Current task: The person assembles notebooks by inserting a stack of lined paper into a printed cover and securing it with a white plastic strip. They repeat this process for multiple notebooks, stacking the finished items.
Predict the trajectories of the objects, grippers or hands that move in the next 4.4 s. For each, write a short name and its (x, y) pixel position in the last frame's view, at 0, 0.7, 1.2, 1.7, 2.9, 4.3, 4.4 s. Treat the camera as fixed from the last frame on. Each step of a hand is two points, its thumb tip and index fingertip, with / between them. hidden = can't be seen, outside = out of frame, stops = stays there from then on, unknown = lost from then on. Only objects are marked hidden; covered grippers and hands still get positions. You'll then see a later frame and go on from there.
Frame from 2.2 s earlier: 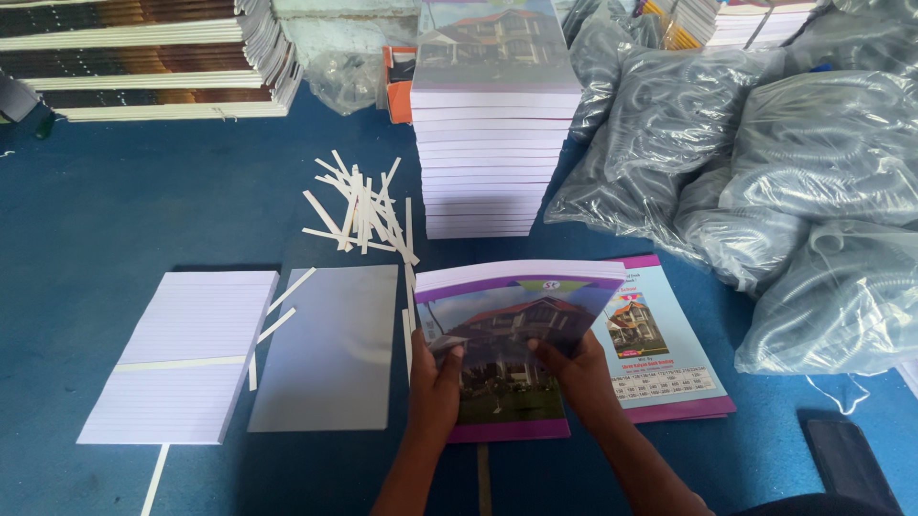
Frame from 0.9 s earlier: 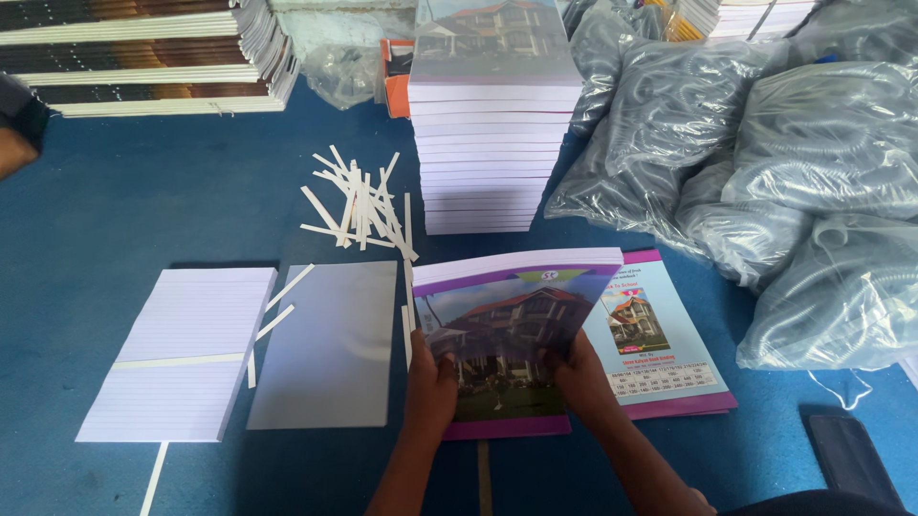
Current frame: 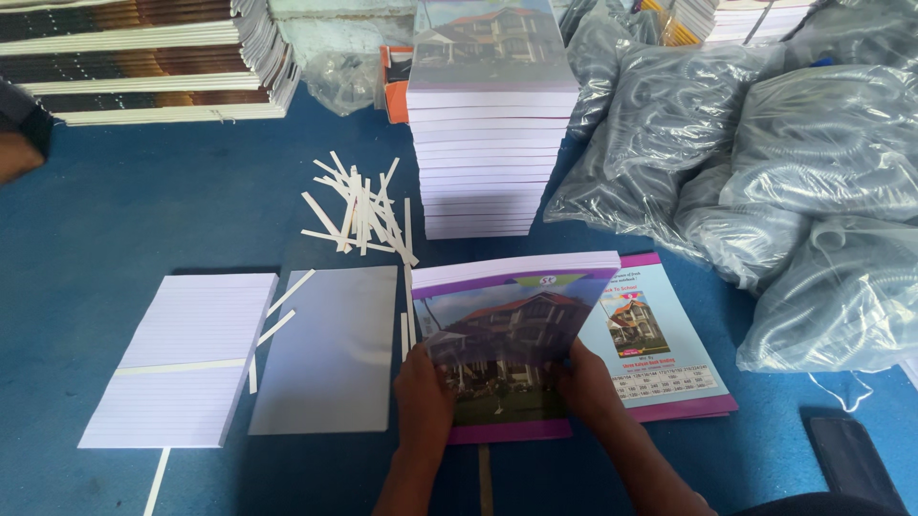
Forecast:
notebook with house-print cover: (509, 318) (513, 319) (517, 362) (508, 367) stops
left hand: (439, 368)/(428, 346) (439, 366)/(430, 345) (464, 357)/(448, 350) (457, 356)/(448, 340) (454, 422)/(450, 426) (450, 368)/(454, 377) (441, 361)/(450, 370)
right hand: (551, 363)/(555, 339) (554, 359)/(555, 340) (552, 366)/(547, 354) (549, 350)/(553, 330) (560, 402)/(568, 413) (551, 369)/(562, 366) (552, 368)/(562, 366)

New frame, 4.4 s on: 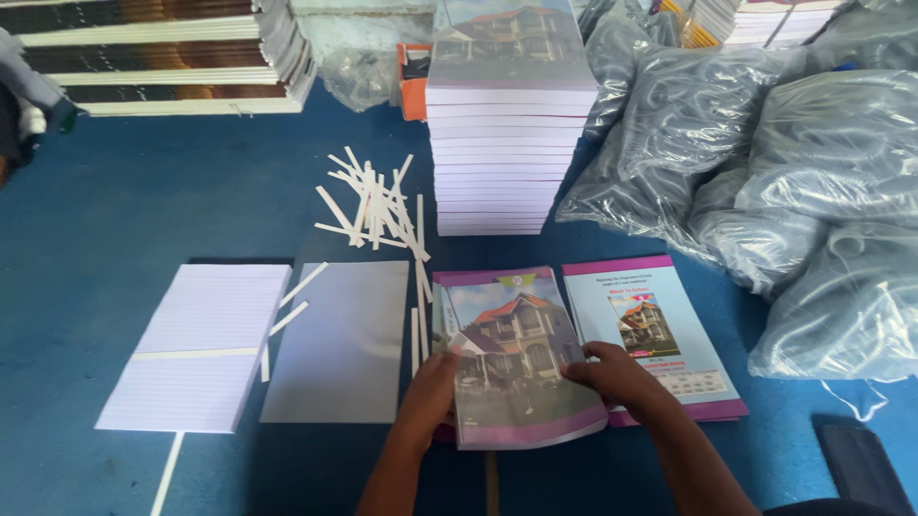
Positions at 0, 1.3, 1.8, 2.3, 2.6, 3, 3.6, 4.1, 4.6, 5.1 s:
notebook with house-print cover: (522, 364) (521, 338) (520, 292) (517, 304) stops
left hand: (455, 355)/(464, 365) (460, 342)/(456, 327) (450, 321)/(445, 305) (455, 327)/(420, 302) (458, 326)/(433, 301) (449, 323)/(438, 301) (454, 327)/(435, 301) (469, 329)/(434, 303) (467, 332)/(436, 307) (462, 337)/(432, 314)
right hand: (565, 366)/(575, 364) (561, 337)/(564, 323) (558, 316)/(568, 297) (548, 321)/(563, 297) (546, 324)/(551, 306) (544, 321)/(551, 301) (547, 318)/(554, 297) (549, 321)/(564, 297) (547, 326)/(560, 296) (564, 338)/(561, 299)

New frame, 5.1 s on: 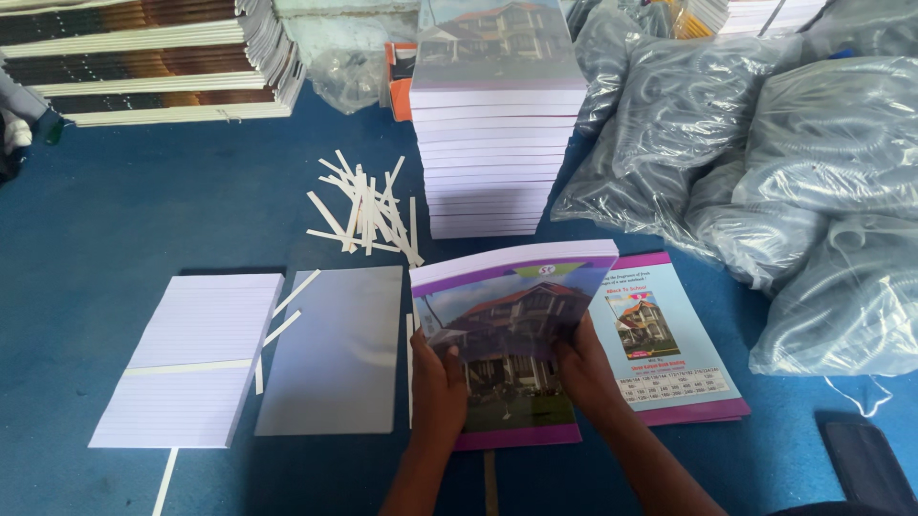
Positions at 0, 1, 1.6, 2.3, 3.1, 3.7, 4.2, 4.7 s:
notebook with house-print cover: (511, 304) (500, 293) (488, 296) (501, 234) (516, 74) outside outside (485, 22)
left hand: (452, 342)/(422, 319) (439, 351)/(425, 326) (435, 354)/(429, 335) (418, 303)/(428, 275) (419, 115)/(429, 112) (420, 3)/(424, 13) (416, 15)/(420, 18) (421, 35)/(425, 39)
right hand: (556, 340)/(552, 300) (548, 338)/(550, 318) (562, 352)/(553, 341) (589, 305)/(576, 298) (619, 139)/(598, 141) (589, 22)/(581, 38) (559, 26)/(552, 42) (554, 43)/(547, 60)

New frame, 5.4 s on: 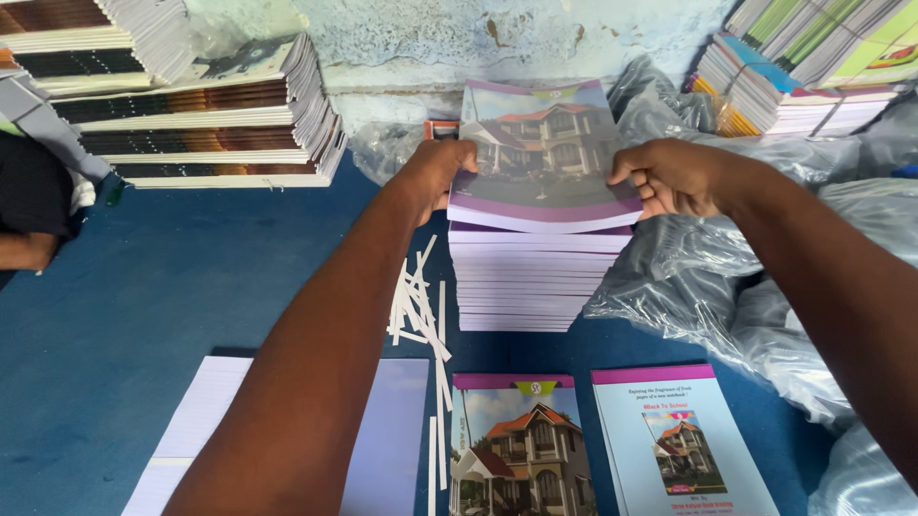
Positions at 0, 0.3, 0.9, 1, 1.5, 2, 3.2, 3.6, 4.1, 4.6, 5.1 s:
left hand: (475, 164)/(478, 167) (475, 164)/(478, 166) (475, 164)/(478, 167) (475, 165)/(478, 168) (476, 163)/(473, 177) (473, 176)/(471, 177) (484, 171)/(470, 168) (429, 187)/(411, 184) (479, 440)/(481, 427) (479, 496)/(481, 474) (411, 514)/(408, 488)
right hand: (613, 173)/(609, 188) (607, 182)/(612, 197) (607, 187)/(609, 182) (607, 188)/(608, 185) (606, 191)/(631, 162) (610, 183)/(614, 194) (620, 183)/(622, 195) (704, 232)/(691, 230) (636, 427)/(626, 416) (600, 501)/(588, 485) (584, 501)/(577, 499)

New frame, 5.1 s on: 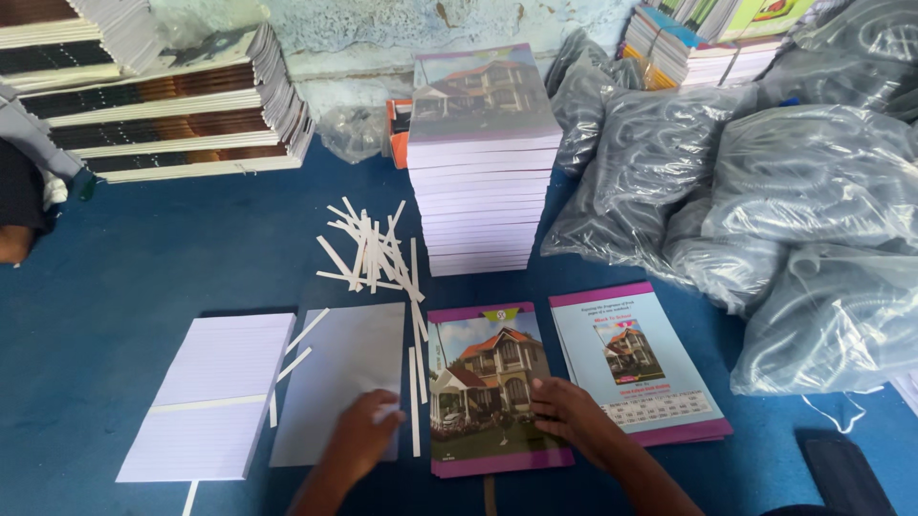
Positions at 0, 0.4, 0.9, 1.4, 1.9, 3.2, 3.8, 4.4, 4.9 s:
white strip: (208, 404) (208, 404) (208, 404) (238, 382) hidden (417, 352) stops
left hand: (394, 416)/(391, 399) (307, 423)/(288, 392) (294, 417)/(272, 388) (309, 405)/(277, 376) (366, 401)/(361, 348) (329, 397)/(327, 383) (197, 453)/(201, 455) (194, 454)/(201, 463) (189, 455)/(198, 469)

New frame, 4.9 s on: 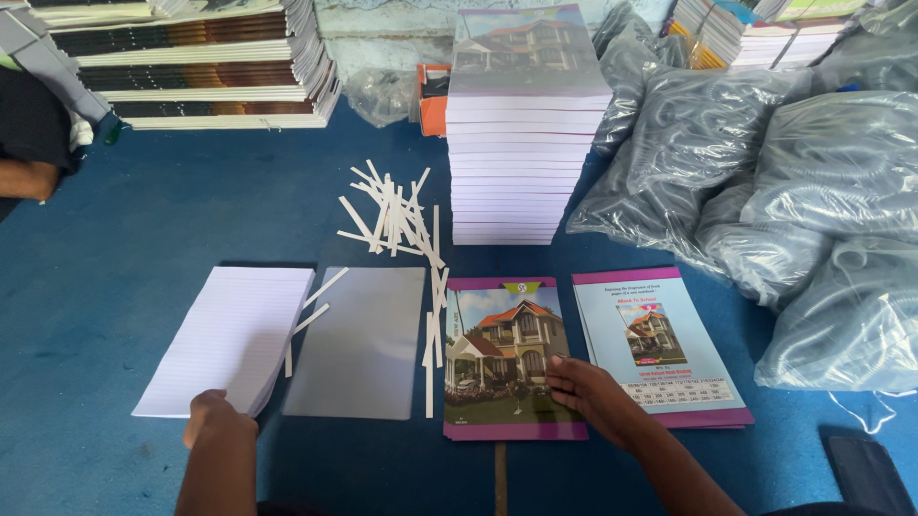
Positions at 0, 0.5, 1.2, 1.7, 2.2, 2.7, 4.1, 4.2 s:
stack of lined paper: (228, 341) (227, 338) (224, 337) (224, 336) (210, 326) (242, 303) (464, 346) (464, 348)
left hand: (205, 399)/(212, 414) (204, 390)/(210, 411) (208, 380)/(202, 393) (224, 374)/(214, 391) (215, 367)/(216, 374) (257, 359)/(253, 349) (463, 398)/(441, 384) (463, 398)/(442, 383)
right hand: (554, 356)/(551, 367) (555, 358)/(554, 366) (554, 358)/(553, 367) (553, 360)/(549, 368) (554, 362)/(546, 368) (554, 356)/(544, 364) (502, 373)/(506, 361) (502, 372)/(503, 360)

